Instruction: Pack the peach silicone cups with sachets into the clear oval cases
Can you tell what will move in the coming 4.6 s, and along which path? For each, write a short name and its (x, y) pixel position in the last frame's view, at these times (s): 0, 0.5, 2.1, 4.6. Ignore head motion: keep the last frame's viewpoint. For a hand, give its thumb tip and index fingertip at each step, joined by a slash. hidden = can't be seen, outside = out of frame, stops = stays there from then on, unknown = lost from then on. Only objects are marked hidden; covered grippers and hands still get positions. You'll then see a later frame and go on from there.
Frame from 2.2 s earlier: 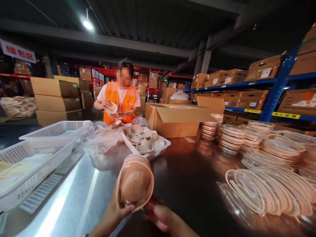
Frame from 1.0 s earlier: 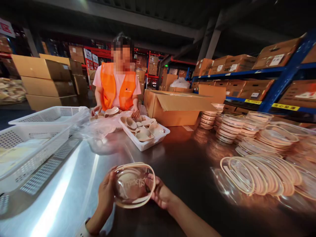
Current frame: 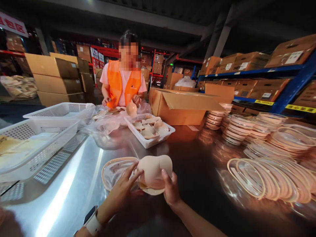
joined pair of peach silicone cups: (155, 173) (149, 175) (142, 195) hidden
left hand: (139, 188)/(142, 169) (140, 187)/(137, 163) (126, 187)/(139, 171) unknown
right hand: (162, 169)/(160, 170) (149, 181)/(151, 172) (150, 178)/(148, 180) (156, 165)/(156, 165)

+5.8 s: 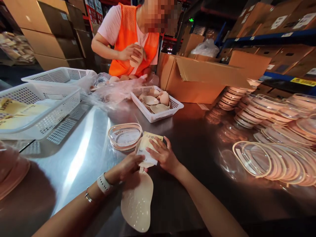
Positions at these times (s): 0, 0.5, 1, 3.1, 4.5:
joined pair of peach silicone cups: (138, 191) (137, 170) (156, 147) (159, 166) (159, 165)
yellow and white sachet: (150, 148) (143, 141) (171, 141) (176, 135) (177, 132)
left hand: (147, 155)/(150, 153) (143, 149)/(149, 149) (151, 166)/(140, 140) (144, 179)/(139, 182) (145, 181)/(143, 190)
right hand: (155, 153)/(145, 150) (150, 166)/(151, 158) (162, 153)/(153, 146) (182, 138)/(173, 144) (181, 143)/(175, 140)

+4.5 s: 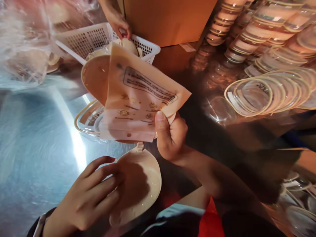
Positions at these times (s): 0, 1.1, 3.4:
joined pair of peach silicone cups: (129, 161) (95, 152) hidden
right hand: (157, 115)/(148, 113) (132, 138)/(116, 126) unknown

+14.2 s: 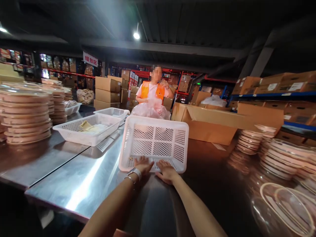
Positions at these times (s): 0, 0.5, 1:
white perforated plastic basket: (154, 145) (150, 140) (151, 135)
left hand: (153, 164)/(149, 159) (149, 157)/(147, 153) (150, 150)/(148, 147)
right hand: (156, 172)/(156, 163) (154, 158)/(155, 153) (151, 150)/(155, 147)

